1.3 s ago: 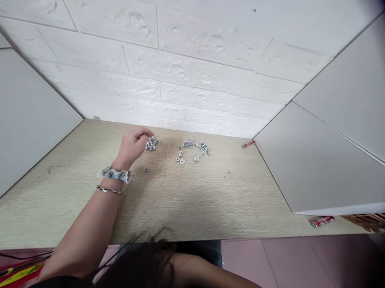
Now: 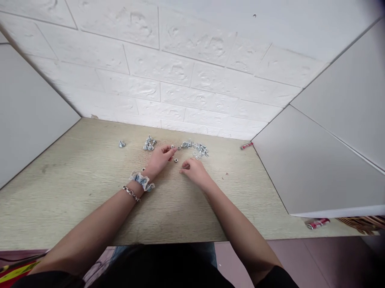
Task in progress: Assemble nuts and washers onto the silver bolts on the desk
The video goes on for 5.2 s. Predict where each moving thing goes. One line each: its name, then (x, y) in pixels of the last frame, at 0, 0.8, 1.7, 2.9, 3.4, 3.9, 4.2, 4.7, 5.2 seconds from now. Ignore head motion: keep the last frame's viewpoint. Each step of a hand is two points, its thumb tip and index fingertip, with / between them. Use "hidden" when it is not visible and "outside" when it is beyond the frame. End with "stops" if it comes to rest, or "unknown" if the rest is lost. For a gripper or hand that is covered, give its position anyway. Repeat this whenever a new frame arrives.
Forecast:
silver bolt: (173, 147) (181, 155) hidden (177, 152) (172, 147) (180, 154) (182, 157) stops
flat silver washer: hidden (183, 165) hidden (178, 153) (172, 147) (180, 154) (182, 157) stops
silver hex nut: (176, 160) hidden hidden hidden (177, 163) (181, 165) (186, 157) stops
left hand: (178, 149)/(173, 155) (184, 158)/(183, 162) (184, 160)/(184, 165) (180, 154)/(182, 148) (174, 151)/(176, 147) (181, 156)/(182, 158) (183, 160)/(187, 157) (185, 159)/(188, 156) (186, 164)/(190, 163)
right hand: (181, 171)/(182, 169) (185, 169)/(181, 167) (185, 159)/(179, 155) (181, 164)/(178, 149) (178, 167)/(175, 166) (180, 166)/(181, 166) (186, 159)/(181, 155) (187, 157)/(182, 153) (181, 161)/(186, 165)

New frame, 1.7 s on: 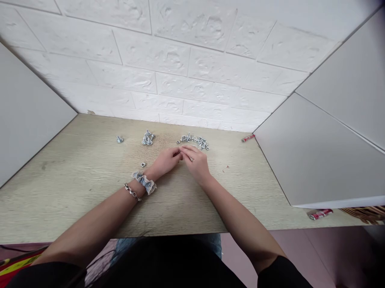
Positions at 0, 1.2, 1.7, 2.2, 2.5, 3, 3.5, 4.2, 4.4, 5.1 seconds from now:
silver bolt: hidden (176, 146) (170, 141) (178, 148) (181, 151) stops
flat silver washer: hidden (176, 146) (170, 141) (178, 148) (181, 151) stops
silver hex nut: hidden hidden (176, 158) (180, 159) (185, 151) stops
left hand: (182, 154)/(183, 159) (178, 148)/(181, 141) (172, 145)/(174, 141) (180, 150)/(181, 152) (182, 154)/(186, 151) (183, 152)/(187, 149) (185, 157)/(189, 156) (182, 152)/(185, 149) stops
right hand: (183, 153)/(177, 148) (179, 158)/(176, 142) (177, 161)/(174, 160) (179, 160)/(180, 160) (184, 153)/(180, 149) (186, 150)/(180, 147) (180, 154)/(185, 159) (186, 151)/(179, 145) (186, 151)/(180, 148) (185, 151)/(182, 153)

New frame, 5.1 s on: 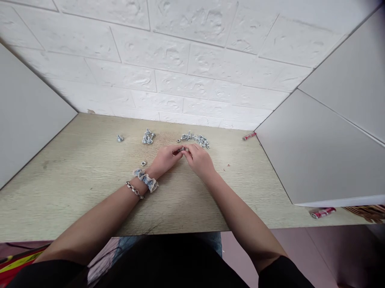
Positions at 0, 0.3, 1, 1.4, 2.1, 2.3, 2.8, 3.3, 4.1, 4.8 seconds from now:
silver bolt: (182, 150) (183, 150) (184, 150) (182, 151) (186, 158) (179, 148) (183, 152) (177, 144) (182, 147) (187, 150)
flat silver washer: (182, 150) (183, 150) (184, 150) (182, 151) (186, 158) (179, 148) (183, 152) (177, 144) hidden hidden
silver hex nut: (184, 150) (184, 150) (185, 150) (183, 151) (187, 159) (186, 157) (184, 152) (177, 144) hidden hidden
left hand: (183, 152)/(188, 150) (185, 152)/(189, 149) (184, 152)/(188, 148) (182, 153)/(189, 152) (189, 154)/(195, 146) (179, 142)/(183, 137) (185, 148)/(190, 143) (176, 141)/(179, 136) (183, 146)/(185, 139) (187, 148)/(192, 147)
right hand: (185, 150)/(183, 151) (186, 150)/(186, 155) (185, 151)/(185, 151) (184, 151)/(179, 147) (177, 159)/(177, 141) (176, 159)/(174, 146) (184, 154)/(181, 144) (184, 153)/(178, 157) (183, 152)/(178, 147) (184, 151)/(183, 153)

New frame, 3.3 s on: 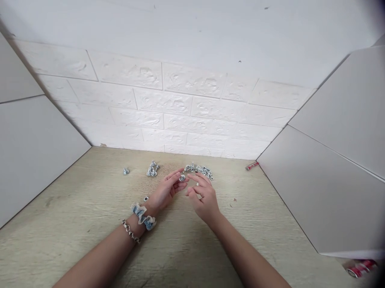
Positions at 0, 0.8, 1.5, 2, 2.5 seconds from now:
silver bolt: (182, 178) (187, 181) (192, 185) (190, 190) (193, 190)
flat silver washer: (182, 178) hidden hidden hidden (193, 190)
silver hex nut: (182, 178) hidden hidden hidden (194, 191)
left hand: (182, 175)/(184, 169) (189, 181)/(190, 172) (192, 183)/(197, 181) (187, 187)/(188, 189) (182, 182)/(182, 186)
right hand: (190, 189)/(184, 192) (188, 187)/(184, 181) (189, 185)/(188, 187) (190, 192)/(190, 196) (189, 188)/(191, 192)

